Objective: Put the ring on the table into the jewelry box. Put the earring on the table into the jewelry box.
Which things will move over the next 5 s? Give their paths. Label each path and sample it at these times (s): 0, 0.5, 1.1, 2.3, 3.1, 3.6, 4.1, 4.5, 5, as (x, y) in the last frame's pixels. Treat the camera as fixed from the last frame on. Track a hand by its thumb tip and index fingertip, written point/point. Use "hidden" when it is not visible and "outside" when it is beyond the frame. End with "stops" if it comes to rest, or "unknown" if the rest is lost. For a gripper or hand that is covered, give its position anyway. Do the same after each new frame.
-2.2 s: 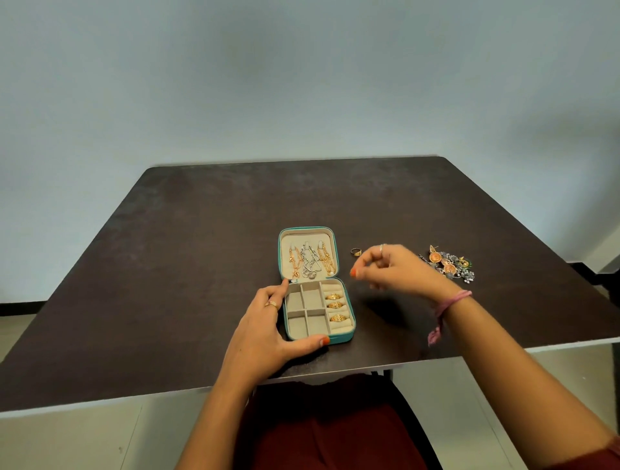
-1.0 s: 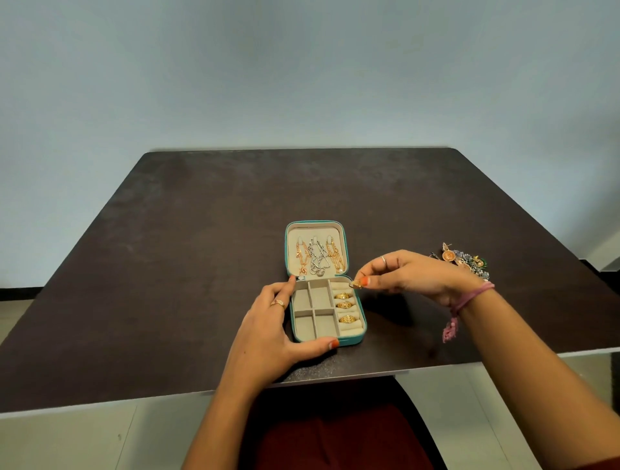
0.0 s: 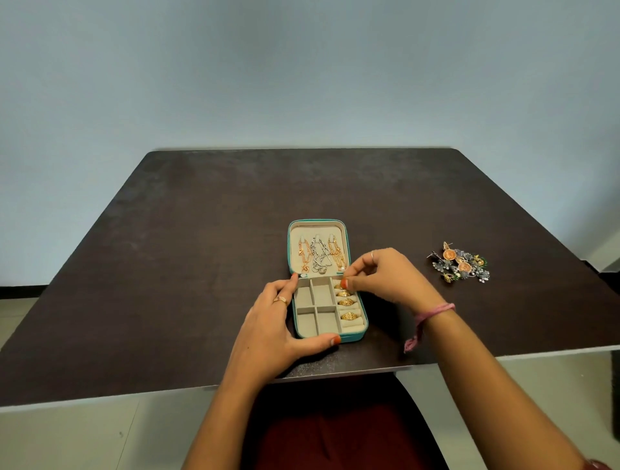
orange and gold earring: (449, 252) (449, 252) (449, 252) (449, 252) (453, 249) (447, 247) (440, 244) stops
orange and gold earring: (464, 265) (464, 265) (464, 265) (464, 265) (464, 265) (464, 265) (464, 265) (466, 267) (481, 252)
left hand: (338, 336)/(294, 263) (340, 335)/(294, 262) (334, 326)/(291, 263) (424, 258)/(423, 244) (424, 244)/(430, 235) (449, 245)/(444, 228) (443, 247)/(441, 237) (444, 245)/(442, 239) (445, 258)/(438, 238)
right hand: (342, 281)/(343, 279) (361, 284)/(346, 270) (363, 282)/(347, 267) (488, 249)/(479, 241) (448, 233)/(448, 241) (449, 236)/(442, 240) (468, 239)/(464, 241) (460, 250)/(458, 255) (483, 238)/(475, 242)

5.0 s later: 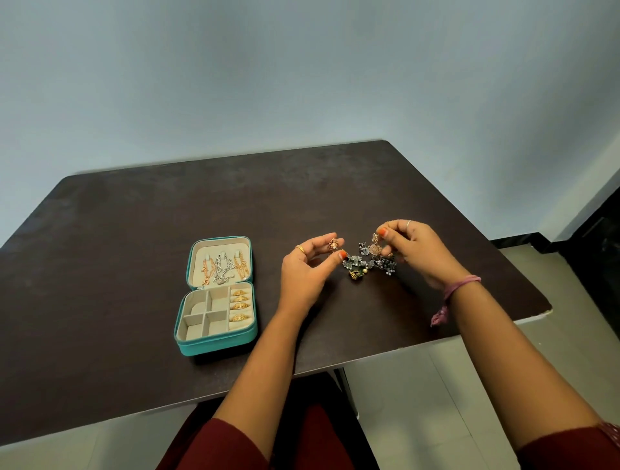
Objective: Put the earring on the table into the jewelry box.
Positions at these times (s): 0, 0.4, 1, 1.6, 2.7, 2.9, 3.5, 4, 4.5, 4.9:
orange and gold earring: (333, 246) (337, 241) (320, 244) (283, 258) (278, 268) stops
orange and gold earring: (375, 245) (363, 242) (350, 245) (299, 257) (290, 268) stops
left hand: (342, 256)/(335, 236) (349, 250)/(339, 230) (322, 236)/(321, 226) (281, 257)/(285, 249) (273, 245)/(275, 242) (275, 228)/(278, 229) (337, 255)/(347, 252) (353, 266)/(354, 259) (359, 274)/(356, 262) (364, 272)/(354, 258)
right hand: (381, 230)/(375, 235) (371, 234)/(360, 233) (351, 233)/(345, 227) (300, 251)/(295, 246) (291, 259)/(290, 259) (306, 254)/(303, 254) (392, 240)/(386, 236) (403, 244)/(401, 247) (388, 249)/(390, 249) (397, 247)/(397, 236)

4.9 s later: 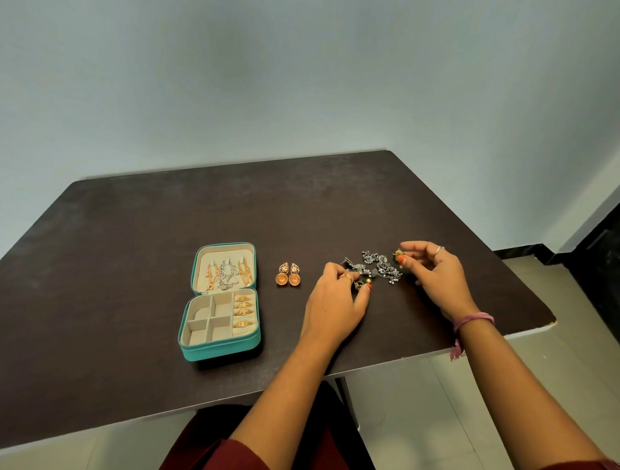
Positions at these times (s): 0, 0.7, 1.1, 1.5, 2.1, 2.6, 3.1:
green and gold earring: (399, 256) (406, 250) (405, 255) (385, 279) (377, 286) (378, 286) (383, 296)
left hand: (366, 281)/(357, 267) (367, 287)/(365, 273) (368, 287)/(364, 273) (374, 295)/(366, 272) (366, 293)/(365, 264) (364, 280)/(370, 262) (360, 284)/(362, 261)
right hand: (400, 257)/(400, 246) (408, 252)/(403, 235) (409, 256)/(401, 241) (381, 284)/(376, 268) (379, 291)/(372, 280) (377, 290)/(372, 275) (381, 302)/(376, 286)

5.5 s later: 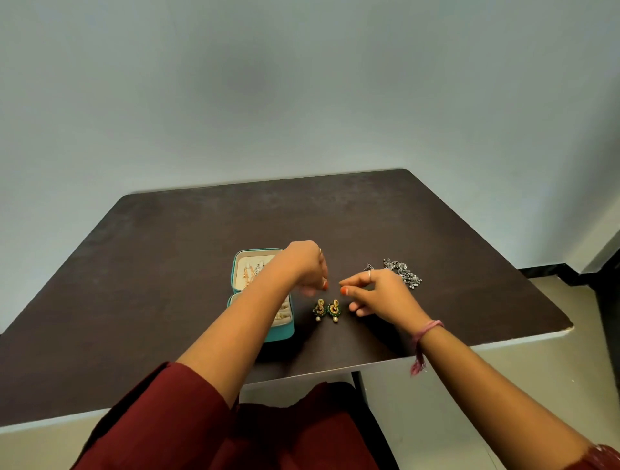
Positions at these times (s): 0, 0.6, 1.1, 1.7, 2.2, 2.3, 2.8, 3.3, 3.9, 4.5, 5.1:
silver bell earring: (369, 267) (369, 267) (375, 264) (379, 255) (371, 257) (372, 255) (379, 256) (382, 262) (379, 270) (370, 275) (344, 262)
silver bell earring: hidden (378, 278) (378, 278) (378, 278) (374, 274) (376, 265) (392, 256) (395, 261) (391, 271) (386, 271) (365, 266)
left hand: (320, 282)/(323, 279) (360, 277)/(364, 279) (373, 270)/(374, 270) (379, 257)/(378, 254) (369, 255)/(371, 249) (372, 254)/(372, 246) (378, 254)/(381, 246) (385, 256)/(380, 252) (386, 267)/(379, 259) (375, 267)/(377, 266) (343, 257)/(345, 254)
right hand: (345, 291)/(341, 287) (427, 265)/(424, 263) (423, 269)/(420, 267) (405, 266)/(399, 263) (383, 261)/(379, 267) (383, 254)/(379, 258) (399, 248)/(391, 240) (406, 256)/(395, 244) (400, 264)/(391, 249) (392, 262)/(386, 244) (367, 259)/(364, 249)

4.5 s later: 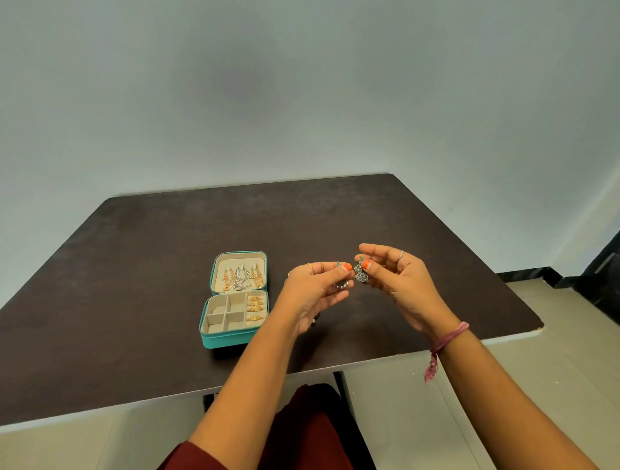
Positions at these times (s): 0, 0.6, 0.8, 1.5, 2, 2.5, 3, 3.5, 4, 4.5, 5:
silver bell earring: (342, 276) (319, 264) (322, 273) (326, 279) stops
silver bell earring: (360, 272) (342, 268) (340, 274) (336, 279) stops
long silver dangling earring: (371, 281) (371, 281) (371, 281) (371, 281) (371, 281) (377, 279) (383, 277) (383, 259) (381, 254) (371, 254) (374, 257)
small silver earring: hidden hidden hidden hidden (380, 269) hidden hidden hidden hidden hidden (387, 254)
left hand: (349, 268)/(351, 267) (320, 259)/(322, 256) (323, 267)/(324, 264) (321, 272)/(313, 264) (332, 244)/(335, 246) (367, 276)/(371, 263) (378, 270)/(380, 267) (384, 238)/(380, 243) (382, 234)/(382, 242) (371, 250)/(376, 238) (374, 260)/(379, 240)
right hand: (365, 263)/(360, 246) (343, 261)/(341, 250) (341, 269)/(338, 260) (336, 268)/(335, 262) (382, 250)/(380, 244) (406, 271)/(401, 266) (409, 277)/(402, 273) (408, 277)/(401, 273) (388, 266)/(386, 266) (380, 269)/(377, 266) (393, 249)/(388, 242)

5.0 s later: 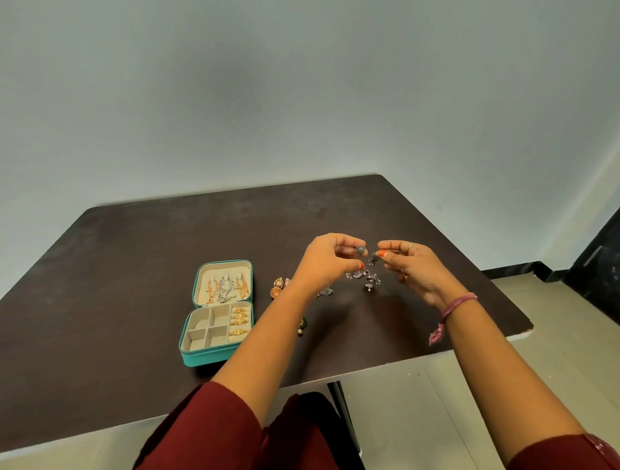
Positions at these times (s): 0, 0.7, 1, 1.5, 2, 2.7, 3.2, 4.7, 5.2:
long silver dangling earring: (361, 263) (372, 261) (370, 259) (367, 259) (366, 260) (358, 247) (353, 252) (338, 248) (330, 252)
long silver dangling earring: (370, 284) (370, 284) (370, 284) (370, 284) (370, 284) (370, 284) (370, 284) (353, 252) (344, 258)
small silver earring: (374, 260) (376, 254) hidden hidden hidden (378, 271) (372, 277) stops
left hand: (361, 267)/(365, 246) (376, 248)/(373, 240) (374, 249)/(371, 243) (373, 250)/(371, 243) (373, 250)/(370, 243) (361, 238)/(361, 230) (354, 250)/(358, 235) (329, 245)/(351, 226) (318, 244)/(341, 229)
right hand: (381, 254)/(375, 247) (381, 247)/(378, 239) (374, 275)/(374, 264) (372, 276)/(369, 274) (381, 270)/(377, 263) (384, 262)/(381, 253) (375, 269)/(374, 272) (371, 212)/(354, 229) (370, 211)/(345, 232)

